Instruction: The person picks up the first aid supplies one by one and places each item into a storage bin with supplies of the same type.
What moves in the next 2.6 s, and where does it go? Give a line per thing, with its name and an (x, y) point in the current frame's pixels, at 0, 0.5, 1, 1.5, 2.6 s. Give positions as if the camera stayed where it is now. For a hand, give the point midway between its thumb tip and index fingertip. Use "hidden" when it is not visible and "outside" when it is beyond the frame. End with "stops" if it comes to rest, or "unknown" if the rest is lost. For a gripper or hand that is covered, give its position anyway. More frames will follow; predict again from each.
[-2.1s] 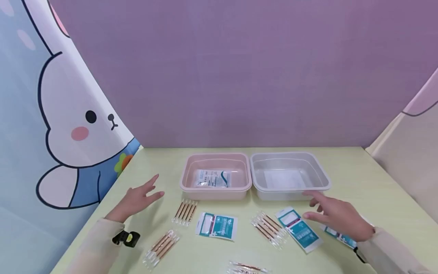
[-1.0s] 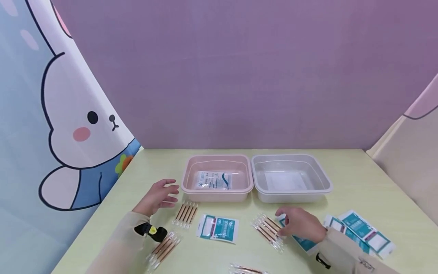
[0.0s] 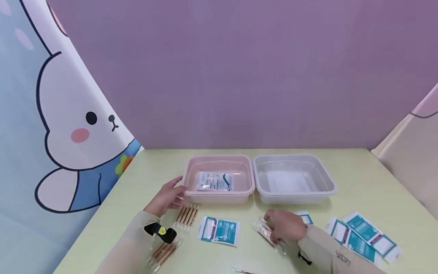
clear pack of brown cotton swabs: (270, 234) (270, 233) (269, 232) (265, 223) (251, 195)
right hand: (268, 233) (270, 234) (271, 232) (264, 221) (250, 192)

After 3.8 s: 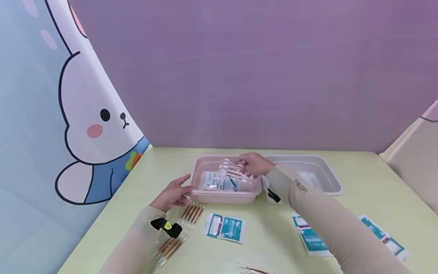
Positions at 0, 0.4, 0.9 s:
clear pack of brown cotton swabs: (235, 170) (231, 168) (227, 169)
right hand: (237, 166) (231, 163) (227, 166)

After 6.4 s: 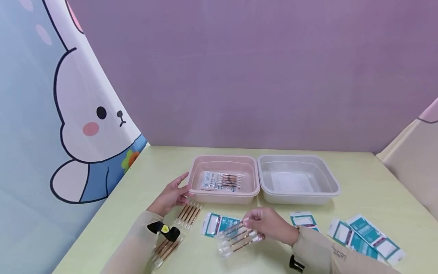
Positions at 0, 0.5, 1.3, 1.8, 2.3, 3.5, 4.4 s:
clear pack of brown cotton swabs: (237, 238) (236, 214) (231, 190) (228, 175) (223, 167) (219, 164) (222, 172)
right hand: (242, 227) (242, 206) (237, 183) (233, 169) (227, 159) (221, 160) (226, 165)

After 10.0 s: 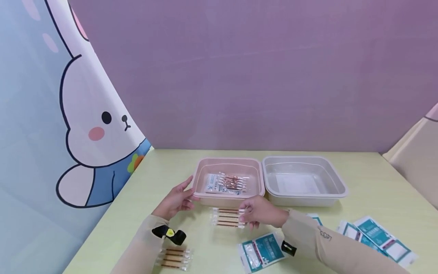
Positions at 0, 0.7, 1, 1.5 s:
clear pack of brown cotton swabs: (229, 218) (227, 186) (228, 177) (224, 164)
right hand: (236, 218) (237, 186) (237, 175) (233, 160)

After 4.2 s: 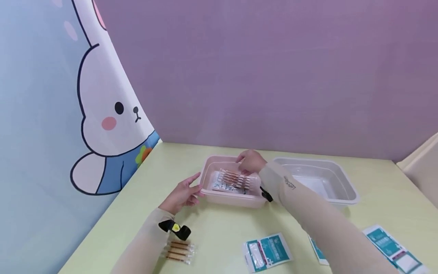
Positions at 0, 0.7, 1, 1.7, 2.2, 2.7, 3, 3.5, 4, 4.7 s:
clear pack of brown cotton swabs: (179, 252) (179, 252) (179, 252) (179, 250) (193, 251) (206, 248) (209, 238) (219, 202) (226, 181) (229, 166)
right hand: (236, 169) (198, 233) (193, 248) (193, 249) (209, 247) (215, 237) (219, 230) (232, 198) (237, 177) (239, 163)

